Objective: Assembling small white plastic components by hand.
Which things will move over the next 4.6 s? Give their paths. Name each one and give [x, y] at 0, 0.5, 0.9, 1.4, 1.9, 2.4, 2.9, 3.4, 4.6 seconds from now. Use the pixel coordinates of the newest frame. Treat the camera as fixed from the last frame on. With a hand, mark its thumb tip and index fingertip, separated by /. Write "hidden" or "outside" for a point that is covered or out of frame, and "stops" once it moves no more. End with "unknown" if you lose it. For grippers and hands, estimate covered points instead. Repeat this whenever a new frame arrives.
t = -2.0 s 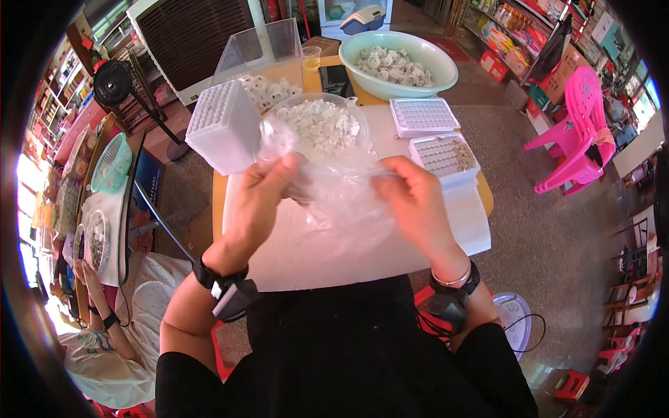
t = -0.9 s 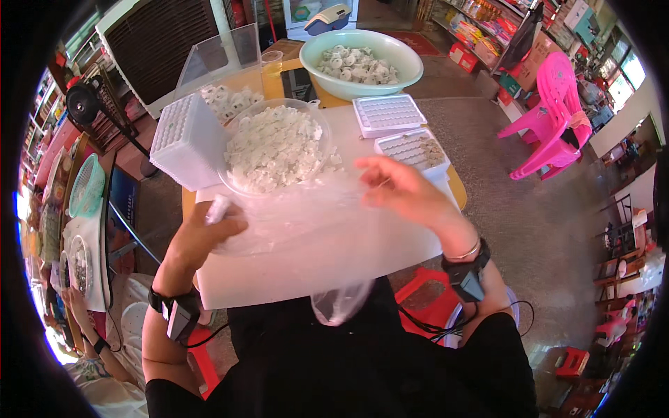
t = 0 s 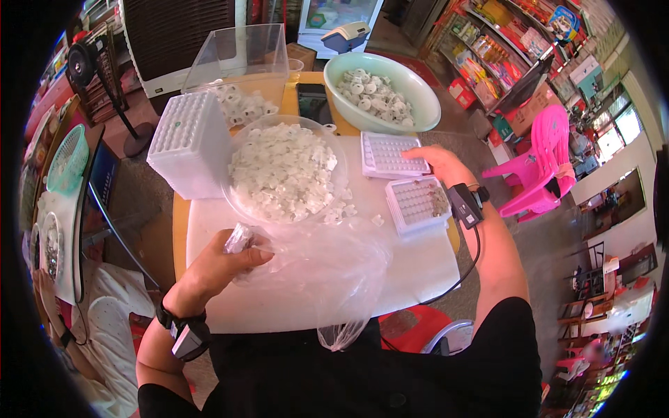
clear plastic bag: [324, 266] [330, 270] [335, 274] [302, 266] [265, 294] [283, 309] [300, 339] [256, 295] [310, 288]
small stack of white trays: [393, 156] [397, 154] [393, 158] [414, 236] [373, 288] [361, 250] [339, 263] [289, 265] [302, 309]
left hand: [268, 253]/[265, 250] [272, 255]/[270, 251] [276, 260]/[271, 254] [225, 245]/[227, 245] [233, 246]/[258, 236] [320, 337]/[333, 306] [246, 307]/[284, 312] [210, 268]/[236, 253] [304, 268]/[312, 233]
right hand: [414, 153]/[407, 152] [413, 153]/[404, 152] [407, 157]/[406, 135] [425, 243]/[435, 206] [384, 306]/[409, 264] [367, 265]/[381, 232] [344, 268]/[379, 233] [295, 258]/[300, 231] [336, 318]/[353, 241]

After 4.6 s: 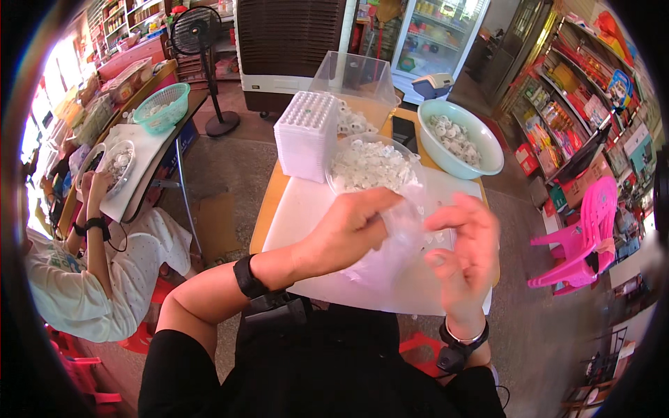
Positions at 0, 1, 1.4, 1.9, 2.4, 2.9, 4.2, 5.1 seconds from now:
clear plastic bag: [395, 242] [406, 232] [364, 32] [360, 49] [357, 76] [352, 80] stops
small stack of white trays: [382, 261] [375, 263] [367, 54] [358, 63] [355, 91] stops
handful of white plastic rings: hidden hidden hidden hidden hidden hidden [334, 81] [386, 235]
left hand: [391, 232]/[403, 209] [369, 239]/[369, 209] [344, 28]/[337, 45] [351, 49]/[338, 52] [348, 89]/[334, 84] [344, 119]/[343, 110] [352, 85]/[355, 80] [377, 253]/[397, 233]
right hand: [415, 258]/[441, 202] [404, 252]/[416, 210] [420, 241]/[416, 236] [413, 256]/[408, 253] [416, 257]/[412, 254] [416, 258]/[412, 254] [415, 256]/[410, 252] [409, 250]/[408, 246]

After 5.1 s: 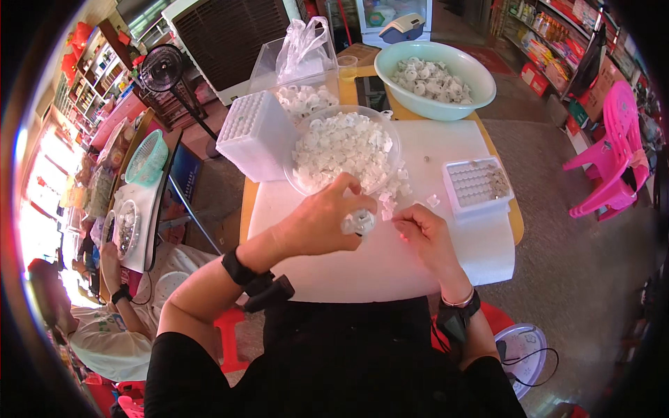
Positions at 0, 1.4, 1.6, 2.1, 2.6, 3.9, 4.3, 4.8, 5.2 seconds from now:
handful of white plastic rings: [358, 219] [316, 222] [314, 224] [305, 223] stops
round white plastic housing: hidden [336, 234] [345, 234] [349, 228] [355, 227] [368, 248] [369, 253] [369, 257] [368, 259]
handful of flat white plastic pieces: hidden hidden hidden hidden hidden hidden hidden [364, 163] [400, 186]
left hand: [353, 241]/[371, 213] [320, 253]/[316, 198] [317, 257]/[310, 198] [305, 246]/[284, 198] [304, 248]/[290, 203] [356, 243]/[370, 240] [357, 246]/[373, 245] [359, 252]/[375, 251] [357, 253]/[374, 252]
right hand: [400, 225]/[397, 221] [350, 237]/[349, 229] [357, 236]/[356, 231] [361, 231]/[362, 228] [364, 231]/[367, 228] [427, 213]/[427, 210] [366, 174]/[360, 149] [365, 176]/[360, 163] [398, 195]/[392, 181]

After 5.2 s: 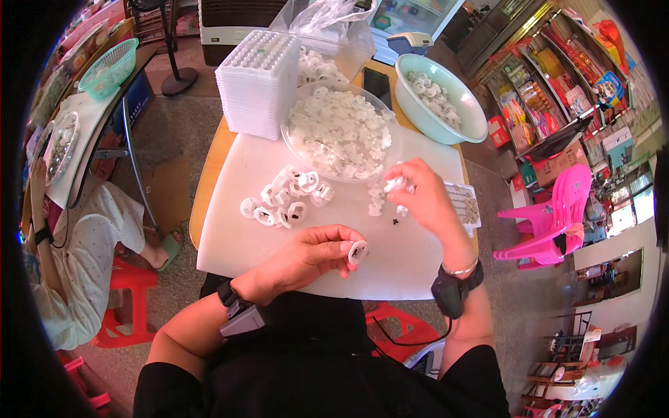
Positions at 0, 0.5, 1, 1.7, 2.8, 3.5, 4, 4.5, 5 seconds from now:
handful of flat white plastic pieces: [398, 186] [389, 201] stops
tiny metal part: hidden hidden [468, 206] [400, 228] [362, 259] hidden hidden hidden hidden
tiny metal part: [417, 169] [417, 169] [417, 169] [417, 169] [417, 169] [415, 168] [402, 176] [360, 246] [359, 248]
left hand: [349, 244]/[364, 245] [344, 243]/[358, 243] [337, 240]/[350, 241] [340, 237]/[357, 235] [351, 250]/[364, 250] [349, 250]/[363, 248] [345, 241]/[361, 240] stops
right hand: [391, 194]/[387, 179] [452, 186]/[448, 177] [472, 203]/[471, 203] [411, 229]/[414, 225] [366, 260]/[375, 259] [423, 166]/[421, 169] [407, 184]/[407, 183] [367, 251]/[366, 240] [365, 251]/[363, 242]

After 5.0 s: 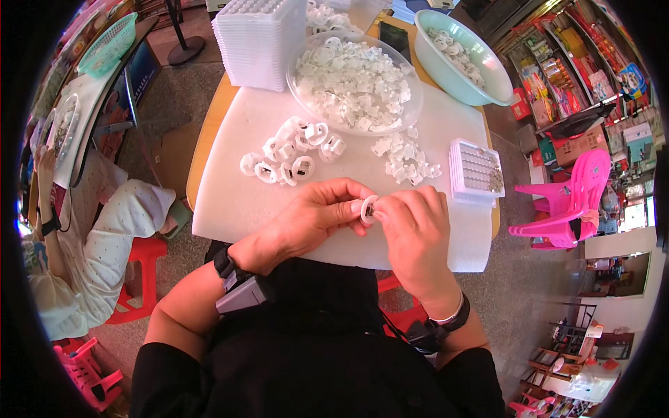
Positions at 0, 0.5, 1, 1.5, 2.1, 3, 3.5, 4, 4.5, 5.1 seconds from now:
small flat white plastic cover: hidden hidden hidden hidden hidden hidden hidden [411, 175] [389, 205] [400, 211]
right hand: [380, 215]/[378, 205] [385, 215]/[379, 196] [380, 209]/[376, 201] [378, 207]/[374, 200] [377, 210]/[379, 187] [381, 210]/[382, 200] [389, 204]/[387, 201] [417, 181]/[419, 175] [401, 212]/[402, 206] [405, 219]/[409, 214]

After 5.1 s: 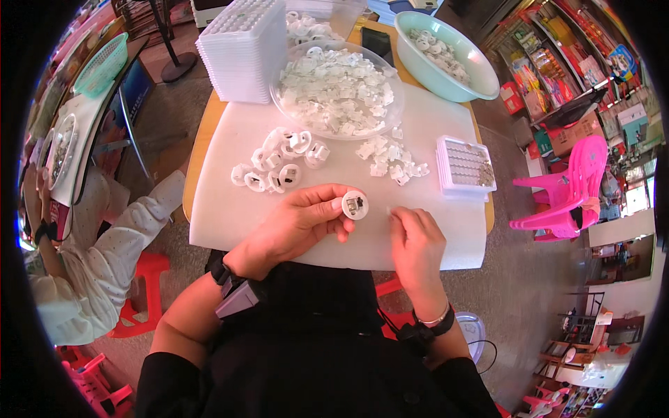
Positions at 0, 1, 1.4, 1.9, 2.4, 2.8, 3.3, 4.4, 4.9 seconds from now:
round white plastic housing: [355, 205] [360, 215] [361, 217] [362, 213] [370, 216] [367, 207] [359, 205] [364, 201] [442, 98]
small flat white plastic cover: [389, 211] [362, 216] [363, 218] [363, 213] [370, 216] [367, 207] [359, 205] [364, 201] [442, 98]
left hand: [340, 199]/[361, 197] [347, 211]/[366, 205] [350, 213]/[369, 209] [349, 205]/[364, 202] [362, 220]/[369, 209] [360, 211]/[363, 205] [352, 208]/[351, 202] [356, 204]/[355, 197] [358, 207]/[362, 195]
right hand: [394, 218]/[398, 213] [374, 231]/[370, 214] [375, 231]/[373, 216] [372, 220]/[374, 208] [378, 223]/[382, 210] [374, 211]/[376, 204] [367, 207]/[371, 202] [371, 205]/[377, 194] [450, 104]/[451, 96]

